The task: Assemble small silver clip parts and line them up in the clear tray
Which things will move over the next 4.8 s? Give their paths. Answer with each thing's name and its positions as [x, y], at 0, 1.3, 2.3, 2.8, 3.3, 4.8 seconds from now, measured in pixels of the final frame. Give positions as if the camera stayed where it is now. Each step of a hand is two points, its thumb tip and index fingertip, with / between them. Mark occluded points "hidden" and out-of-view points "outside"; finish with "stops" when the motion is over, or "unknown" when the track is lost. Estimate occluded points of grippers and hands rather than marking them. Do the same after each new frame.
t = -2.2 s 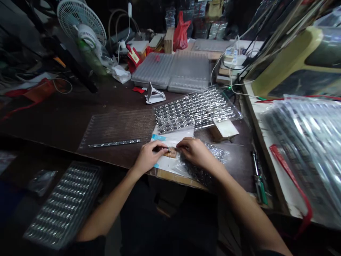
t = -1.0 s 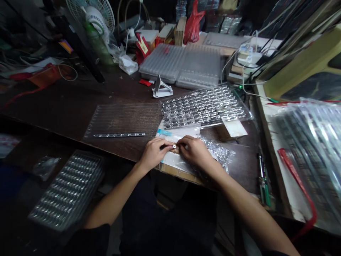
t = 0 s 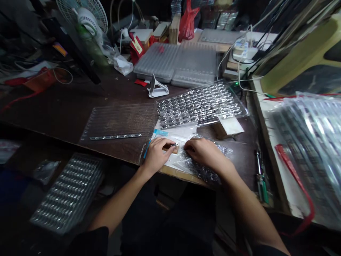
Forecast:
small silver clip: [175, 145] [147, 133] [141, 135] stops
small silver clip: hidden hidden hidden [193, 124] [169, 145] [173, 144]
left hand: [174, 146]/[174, 145] [146, 134]/[148, 134] [231, 115]/[230, 113] [196, 123]/[196, 122] [169, 146]/[168, 144] [172, 144]/[172, 143]
right hand: [188, 150]/[185, 150] [172, 148]/[167, 146] [193, 147]/[183, 143] [193, 142]/[183, 140] [184, 142]/[177, 140] [188, 150]/[187, 146]

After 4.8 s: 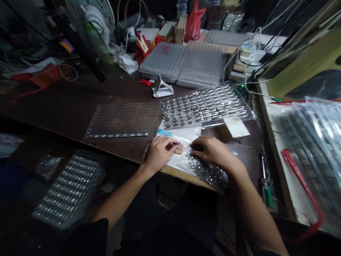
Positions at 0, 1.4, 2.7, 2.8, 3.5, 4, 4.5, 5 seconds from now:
small silver clip: hidden hidden hidden hidden hidden [212, 122] [172, 146] [173, 147]
left hand: [177, 145]/[176, 144] [178, 147]/[176, 148] [148, 132]/[150, 129] [161, 128]/[163, 126] [247, 114]/[243, 113] [215, 121]/[218, 120] [172, 146]/[170, 144] [172, 148]/[173, 146]
right hand: [192, 151]/[191, 147] [188, 144]/[182, 145] [194, 153]/[190, 150] [195, 152]/[192, 152] [200, 149]/[195, 147] [197, 153]/[195, 152] [196, 149]/[195, 150] [184, 145]/[179, 145]

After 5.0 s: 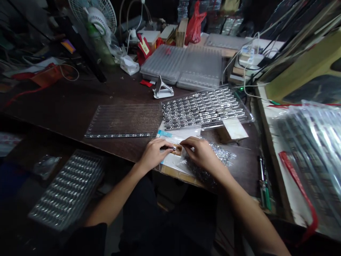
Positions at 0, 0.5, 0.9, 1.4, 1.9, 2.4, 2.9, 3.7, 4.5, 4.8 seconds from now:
clear plastic bag of small metal parts: [214, 161] [214, 161] [214, 161] [214, 161] [214, 161] [214, 161] [214, 161] [214, 161] [209, 166] [205, 164]
small silver clip: [173, 148] [167, 144] [168, 141] [180, 146] [180, 148] [162, 141] [150, 131] [147, 135] hidden hidden
left hand: [172, 149]/[173, 147] [166, 145]/[166, 144] [167, 142]/[167, 141] [179, 146]/[178, 145] [179, 148]/[177, 148] [161, 142]/[161, 141] [148, 132]/[149, 131] [144, 135]/[146, 133] [157, 135]/[156, 129] [154, 135]/[155, 129]
right hand: [184, 146]/[179, 146] [174, 151]/[173, 150] [187, 144]/[184, 141] [199, 147]/[198, 148] [196, 146]/[189, 144] [182, 146]/[178, 144] [177, 144]/[176, 144] [175, 149]/[172, 150] [213, 162]/[212, 151] [216, 164]/[215, 165]

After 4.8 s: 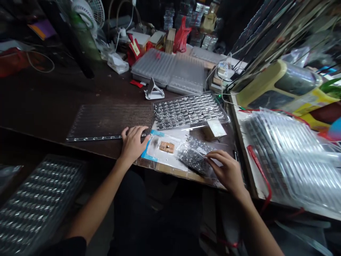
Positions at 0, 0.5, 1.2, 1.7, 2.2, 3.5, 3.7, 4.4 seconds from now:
clear plastic bag of small metal parts: [198, 156] [198, 156] [207, 155] stops
small silver clip: hidden hidden hidden hidden [161, 128] [164, 144] [160, 144] [172, 146]
left hand: [148, 135]/[148, 129] [147, 134]/[147, 128] [147, 134]/[147, 128] [158, 129]/[159, 125] [161, 130]/[161, 129] [163, 144]/[164, 143] [160, 145]/[160, 144] [172, 146]/[172, 145]
right hand: [204, 158]/[203, 159] [208, 163]/[202, 162] [185, 148]/[182, 149] [187, 144]/[182, 146] [186, 144]/[181, 145] [173, 145]/[168, 146] [167, 149]/[164, 148] [180, 150]/[178, 151]

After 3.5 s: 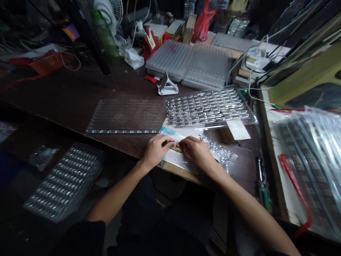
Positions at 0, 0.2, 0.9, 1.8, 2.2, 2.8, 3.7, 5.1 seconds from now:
small silver clip: [175, 143] [171, 143] [183, 146] [154, 125] hidden hidden [152, 128] [152, 128]
small silver clip: hidden hidden hidden hidden hidden [178, 123] [177, 144] [173, 140]
left hand: [174, 143]/[174, 142] [170, 144]/[171, 142] [183, 146]/[183, 145] [153, 126]/[154, 125] [154, 126]/[155, 127] [180, 124]/[180, 123] [176, 144]/[177, 144] [173, 142]/[173, 140]
right hand: [184, 145]/[179, 145] [177, 148]/[175, 148] [192, 151]/[189, 152] [181, 147]/[176, 148] [179, 150]/[176, 149] [194, 150]/[193, 150] [190, 149]/[189, 149] [185, 147]/[183, 143]

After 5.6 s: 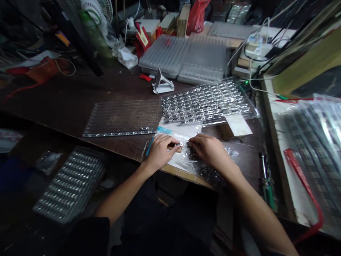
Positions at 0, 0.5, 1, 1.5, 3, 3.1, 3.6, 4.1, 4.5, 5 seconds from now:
small silver clip: [180, 144] [172, 137] [151, 125] [149, 128] stops
small silver clip: hidden hidden hidden hidden [173, 145] [172, 145] [167, 138] [167, 140] [179, 144] [177, 143]
left hand: [179, 145]/[178, 145] [172, 140]/[173, 141] [148, 125]/[151, 123] [146, 125]/[148, 126] [172, 145]/[174, 144] [172, 145]/[173, 144] [167, 140]/[169, 139] [168, 140]/[169, 138] [179, 145]/[180, 144] [178, 145]/[178, 144]
right hand: [191, 143]/[189, 144] [185, 142]/[181, 141] [178, 148]/[172, 149] [176, 148]/[170, 147] [187, 147]/[186, 146] [187, 147]/[186, 147] [181, 143]/[176, 144] [181, 147]/[178, 144] [191, 146]/[187, 147] [191, 147]/[188, 148]

